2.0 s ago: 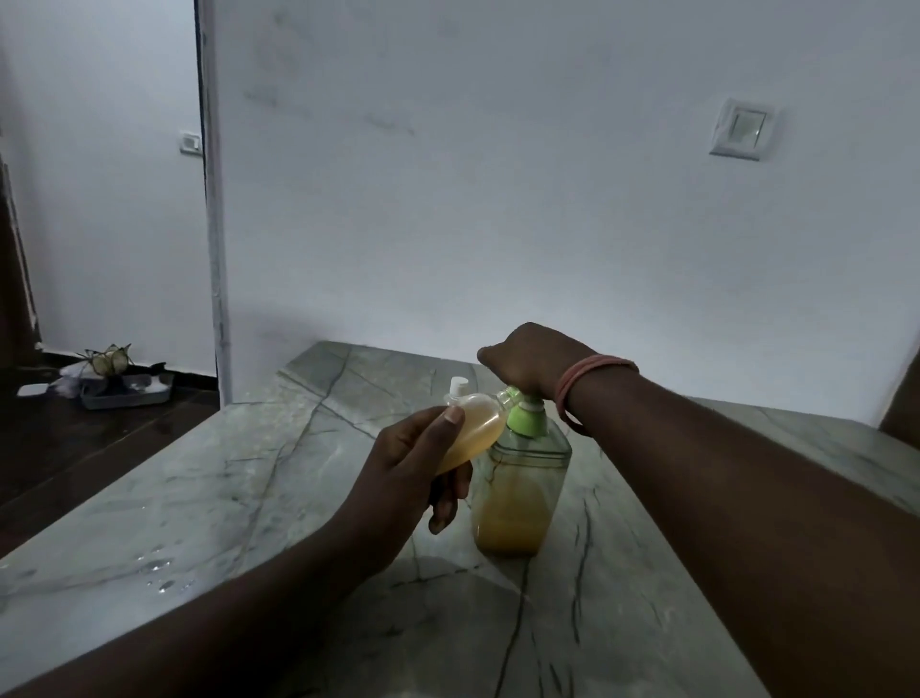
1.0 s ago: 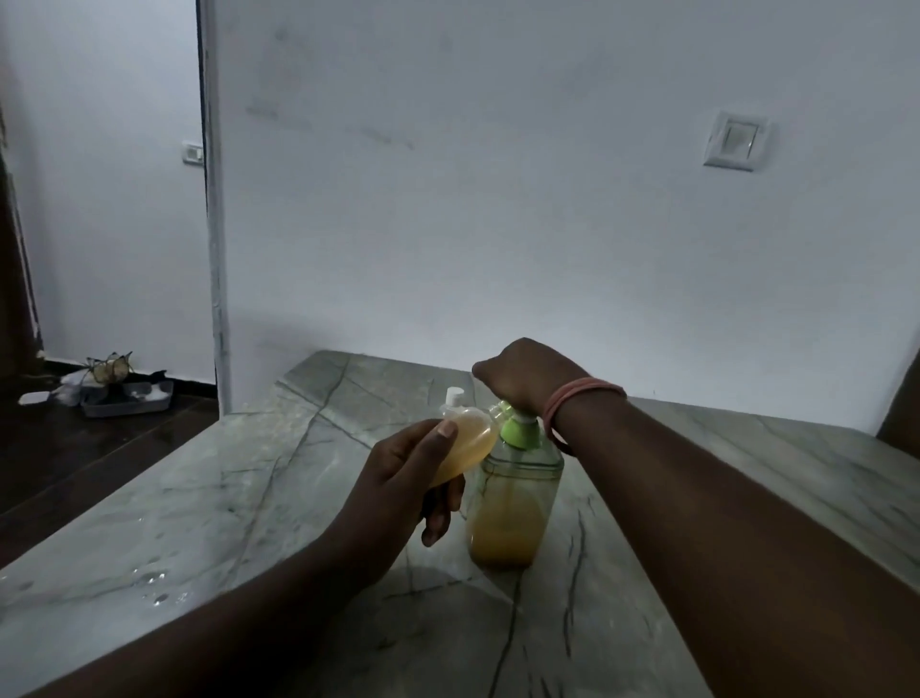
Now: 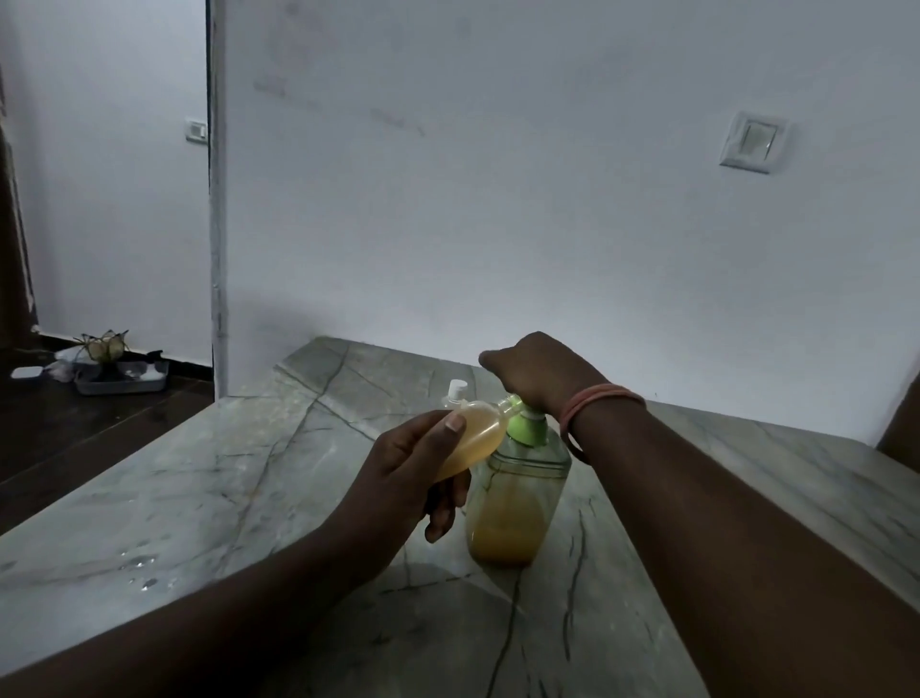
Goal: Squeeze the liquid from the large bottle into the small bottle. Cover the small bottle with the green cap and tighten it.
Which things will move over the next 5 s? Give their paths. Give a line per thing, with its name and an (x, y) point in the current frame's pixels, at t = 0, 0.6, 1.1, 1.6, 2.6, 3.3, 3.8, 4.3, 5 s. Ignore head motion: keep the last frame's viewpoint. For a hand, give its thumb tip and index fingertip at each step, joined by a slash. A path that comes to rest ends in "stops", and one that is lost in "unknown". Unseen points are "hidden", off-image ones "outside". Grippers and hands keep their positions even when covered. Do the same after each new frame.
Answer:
small oval bottle of yellow liquid: (469, 439) (467, 439) (469, 440) (471, 439) (471, 440) (473, 444) (470, 442) (464, 441) (350, 375)
left hand: (456, 422)/(486, 426) (456, 424)/(484, 422) (458, 422)/(486, 423) (457, 423)/(484, 425) (458, 422)/(488, 426) (462, 430)/(491, 421) (462, 435)/(482, 421) (450, 429)/(480, 420) (351, 377)/(354, 357)
right hand: (497, 365)/(517, 377) (495, 360)/(513, 378) (498, 367)/(517, 379) (497, 366)/(520, 374) (486, 361)/(511, 377) (500, 367)/(511, 384) (497, 368)/(513, 382) (527, 242)/(534, 303) (384, 471)/(394, 443)

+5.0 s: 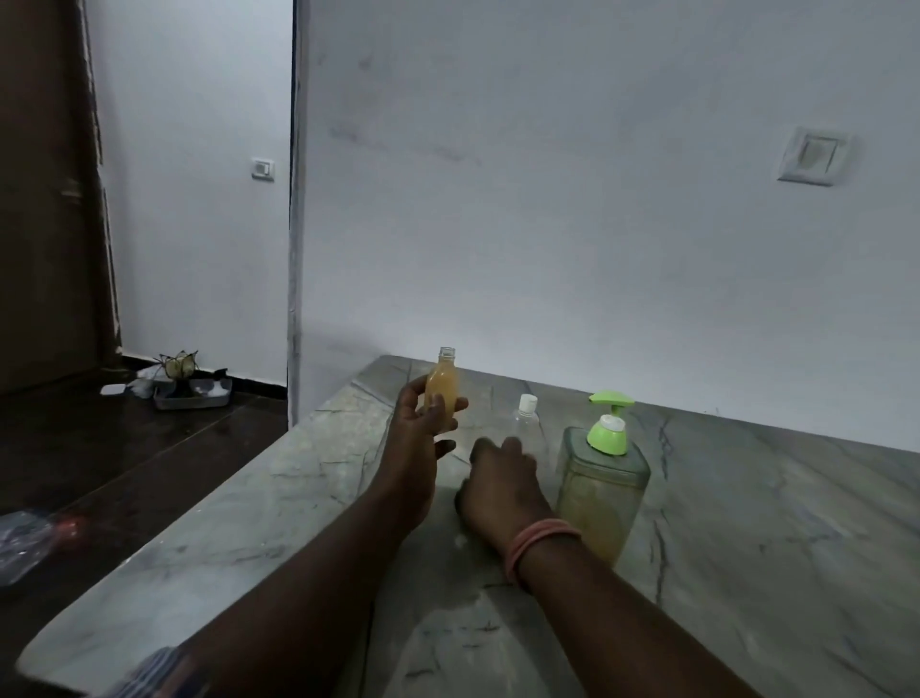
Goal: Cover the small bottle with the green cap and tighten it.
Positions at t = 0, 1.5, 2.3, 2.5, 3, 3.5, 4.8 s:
small oval bottle of yellow liquid: (441, 391) (462, 399) (462, 398) (458, 399) (458, 401) (464, 404) (475, 421)
green cap: hidden (471, 355) (469, 348) (468, 346) (465, 346) hidden (478, 388)
small clear bottle: (525, 436) (525, 436) (525, 436) (525, 436) hidden hidden (493, 405)
left hand: (443, 393)/(444, 375) (455, 394)/(463, 378) (467, 391)/(468, 371) (452, 385)/(462, 381) (446, 384)/(460, 380) (432, 422)/(432, 385) (458, 388)/(466, 389)
right hand: (471, 479)/(477, 453) (471, 327)/(492, 339) (457, 333)/(498, 371) (454, 347)/(459, 340) (463, 355)/(471, 368) (484, 367)/(478, 372) (480, 403)/(509, 413)

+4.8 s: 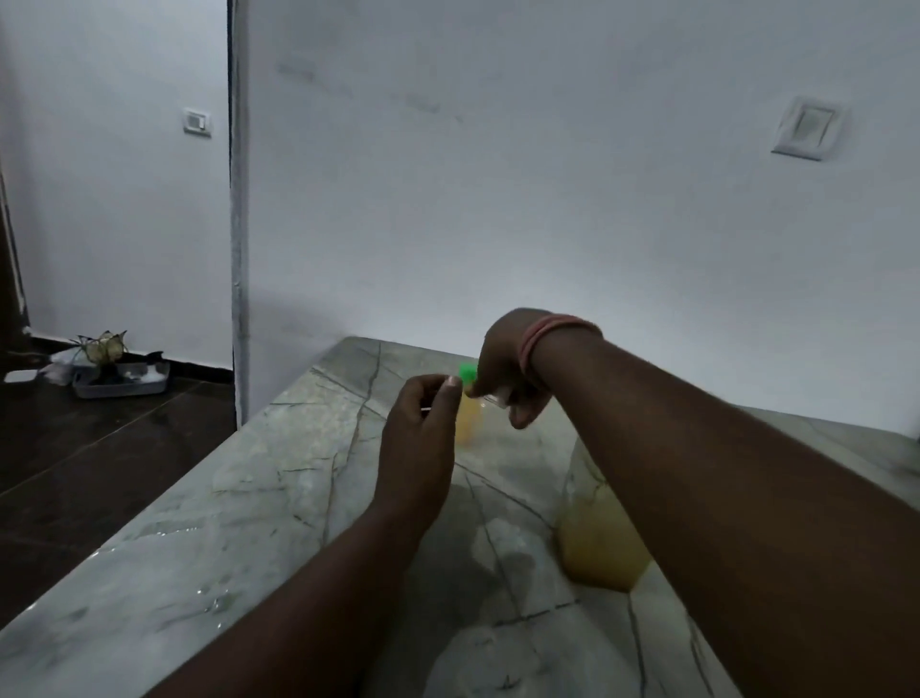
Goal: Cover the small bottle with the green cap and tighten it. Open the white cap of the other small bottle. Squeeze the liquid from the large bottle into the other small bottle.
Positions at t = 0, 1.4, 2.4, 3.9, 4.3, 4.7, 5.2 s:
small clear bottle: (496, 399) (439, 406) (497, 417) (594, 424) (593, 433) (607, 427) (600, 437)
left hand: (452, 379)/(460, 378) (472, 395)/(462, 388) (490, 403)/(504, 396) (613, 447)/(594, 412) (609, 452)/(601, 410) (617, 455)/(601, 415) (603, 449)/(595, 423)
right hand: (476, 395)/(508, 406) (496, 324)/(474, 314) (557, 294)/(565, 317) (584, 314)/(580, 366) (586, 345)/(579, 363) (566, 330)/(561, 369) (567, 334)/(568, 356)

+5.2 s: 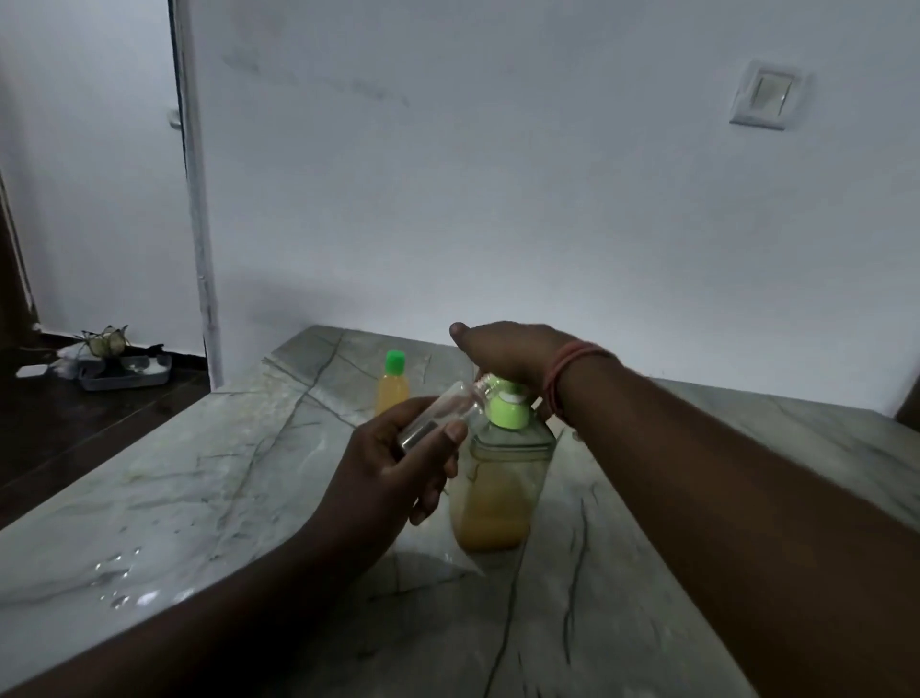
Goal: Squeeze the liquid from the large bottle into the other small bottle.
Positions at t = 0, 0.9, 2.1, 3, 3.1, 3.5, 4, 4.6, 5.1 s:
left hand: (460, 430)/(471, 405) (429, 407)/(469, 403) (411, 412)/(472, 421) (413, 407)/(467, 414) (414, 405)/(468, 411) (413, 409)/(470, 412) (395, 406)/(469, 427) stops
right hand: (465, 318)/(482, 340) (462, 308)/(479, 339) (465, 312)/(480, 353) (486, 322)/(492, 357) (486, 323)/(495, 356) (483, 338)/(489, 367) (479, 338)/(487, 366) (466, 326)/(483, 359) (462, 331)/(482, 359)

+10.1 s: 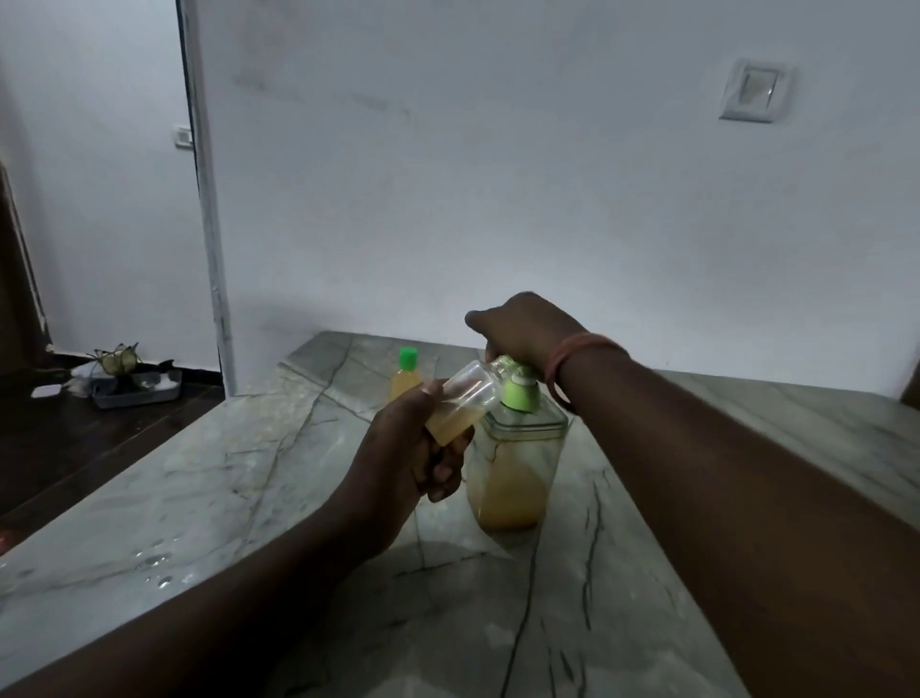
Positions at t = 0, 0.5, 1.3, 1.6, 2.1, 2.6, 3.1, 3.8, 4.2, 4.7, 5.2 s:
left hand: (437, 383)/(478, 390) (422, 369)/(474, 409) (417, 367)/(485, 396) (416, 373)/(479, 408) (414, 371)/(477, 405) (418, 375)/(474, 411) (419, 375)/(471, 410) (419, 373)/(470, 425) (422, 378)/(472, 418) (423, 377)/(466, 425) (421, 375)/(464, 429)

